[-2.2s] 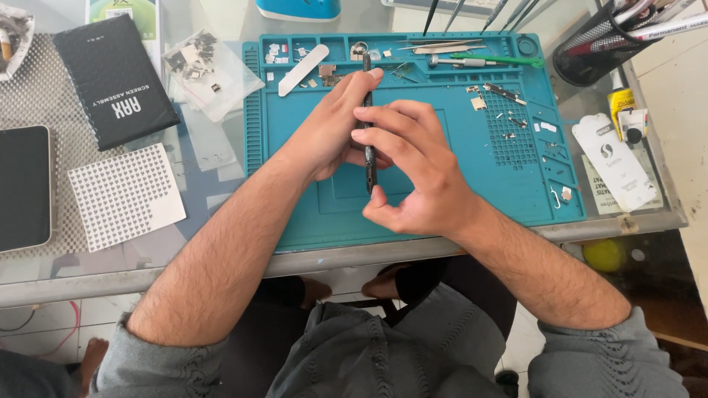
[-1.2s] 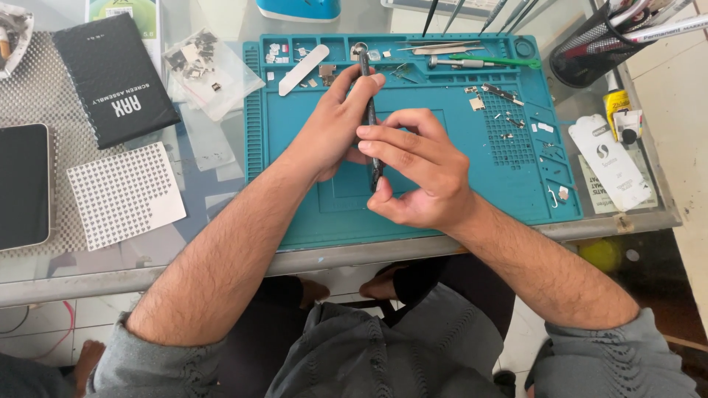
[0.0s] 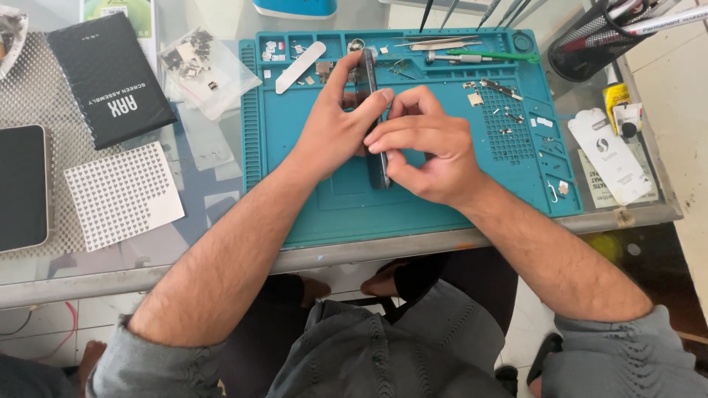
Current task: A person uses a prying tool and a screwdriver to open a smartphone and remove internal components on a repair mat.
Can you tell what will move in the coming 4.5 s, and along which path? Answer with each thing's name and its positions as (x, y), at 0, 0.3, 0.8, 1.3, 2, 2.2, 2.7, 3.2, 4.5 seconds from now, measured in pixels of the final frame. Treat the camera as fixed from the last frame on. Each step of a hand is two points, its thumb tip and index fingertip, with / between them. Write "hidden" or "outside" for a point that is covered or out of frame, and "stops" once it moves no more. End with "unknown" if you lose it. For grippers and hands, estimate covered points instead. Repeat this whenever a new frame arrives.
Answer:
black smartphone: (373, 118) (369, 113) (370, 115) (370, 114) (369, 110) (371, 110) (371, 110) (376, 115) (379, 99)
left hand: (386, 91)/(377, 61) (378, 80)/(381, 69) (377, 79)/(384, 77) (379, 79)/(383, 73) (382, 82)/(370, 42) (383, 81)/(367, 40) (373, 68)/(361, 38) (359, 62)/(371, 32) (388, 98)/(369, 31)
right hand: (388, 142)/(371, 149) (379, 178)/(359, 148) (390, 172)/(361, 141) (389, 162)/(365, 148) (390, 168)/(385, 130) (393, 156)/(394, 106) (384, 116)/(380, 44) (371, 62)/(355, 42) (399, 133)/(418, 92)

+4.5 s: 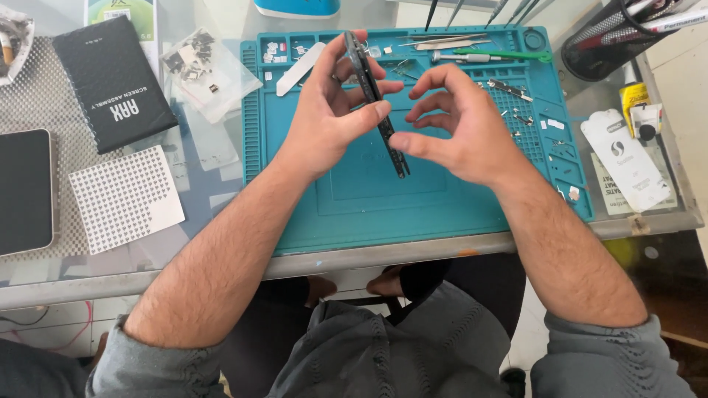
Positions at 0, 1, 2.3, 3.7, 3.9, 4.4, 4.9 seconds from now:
black smartphone: (376, 105) (379, 159) (381, 162) (379, 157) (380, 157) (383, 155) (377, 158)
left hand: (385, 104)/(366, 35) (358, 197)/(344, 134) (364, 131)/(347, 141) (340, 111)/(314, 157) (336, 108)/(307, 156) (345, 111)/(295, 138) (344, 116)/(292, 145)
right hand: (397, 140)/(417, 97) (404, 200)/(394, 132) (405, 131)/(408, 117) (444, 98)/(421, 109) (444, 95)/(419, 107) (609, 22)/(610, 4) outside

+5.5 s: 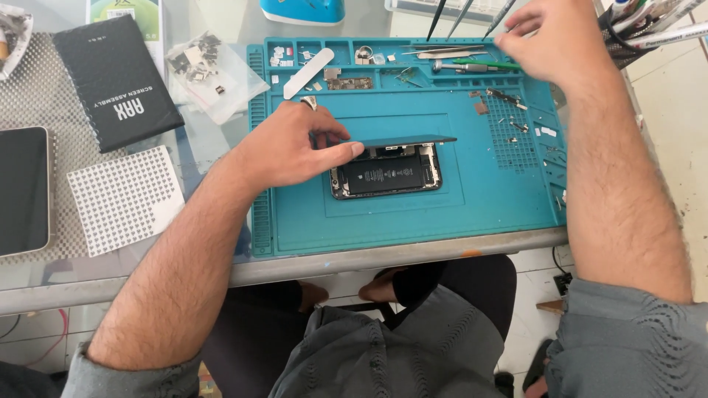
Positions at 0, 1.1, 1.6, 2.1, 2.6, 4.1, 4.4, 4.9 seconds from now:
silver precision screwdriver: (465, 67) (566, 51) (449, 118) (440, 121) (433, 124) (521, 110) (606, 110) (610, 131)
left hand: (358, 148)/(345, 151) (355, 113)/(303, 139) (355, 112)/(303, 138) (352, 111)/(304, 137) (352, 111)/(304, 138) (352, 110)/(304, 136) (350, 109)/(310, 148) (348, 107)/(312, 149)
right hand: (498, 39)/(504, 31) (534, 56)/(583, 6) (422, 140)/(468, 90) (420, 136)/(460, 93) (420, 140)/(449, 96) (485, 124)/(591, 74) (572, 117)/(588, 104) (583, 139)/(593, 126)

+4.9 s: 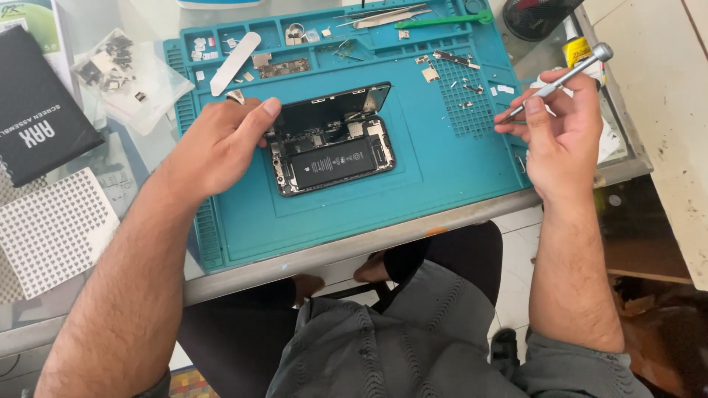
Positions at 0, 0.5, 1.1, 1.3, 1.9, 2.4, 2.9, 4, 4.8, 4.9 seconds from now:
silver precision screwdriver: (556, 84) (519, 92) (531, 95) (538, 91) (377, 96) (371, 101) (368, 101) (362, 106) (354, 111) (353, 112)
left hand: (272, 99)/(245, 150) (271, 100)/(245, 151) (273, 99)/(236, 148) (274, 101)/(236, 149) (275, 99)/(232, 139) stops
right hand: (533, 96)/(542, 80) (504, 101)/(509, 91) (517, 98)/(522, 92) (519, 98)/(525, 88) (365, 114)/(394, 47) (358, 121)/(380, 65) (355, 122)/(376, 70) (352, 119)/(367, 72) (358, 117)/(356, 79) (357, 122)/(358, 78)

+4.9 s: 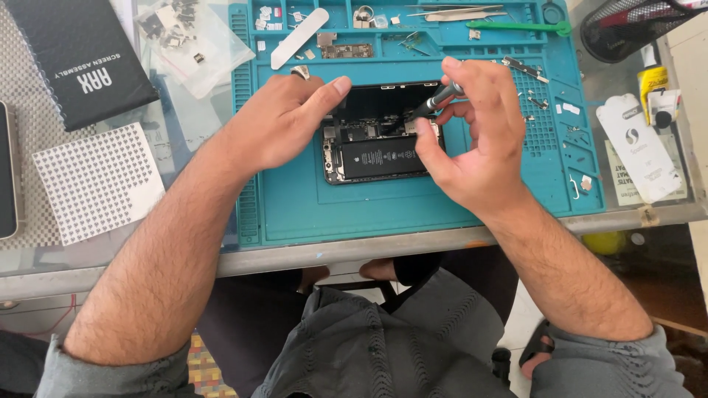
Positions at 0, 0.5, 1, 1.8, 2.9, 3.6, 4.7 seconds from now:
silver precision screwdriver: (427, 106) (427, 106) (431, 105) (594, 99) (444, 101) (424, 112) (409, 112)
right hand: (425, 116)/(445, 70) (415, 115)/(443, 72) (416, 119)/(451, 69) (571, 108)/(579, 92) (426, 121)/(508, 38) (413, 128)/(448, 82) (393, 131)/(423, 77)

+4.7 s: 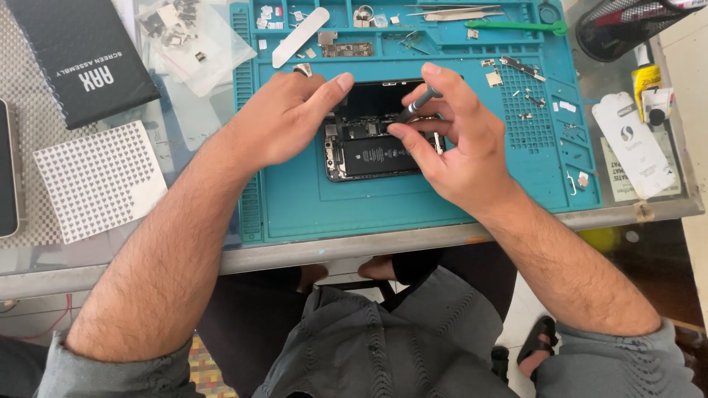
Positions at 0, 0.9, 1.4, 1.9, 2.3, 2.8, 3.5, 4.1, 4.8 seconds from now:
silver precision screwdriver: (412, 108) (413, 106) (411, 108) (425, 107) (559, 93) (591, 109) (580, 88) (483, 69) (434, 84)
right hand: (395, 128)/(426, 74) (400, 127)/(428, 71) (422, 120)/(421, 77) (413, 126)/(453, 70) (522, 108)/(551, 70) (566, 117)/(577, 105) (553, 96)/(567, 70) (459, 88)/(469, 55) (412, 106)/(461, 27)

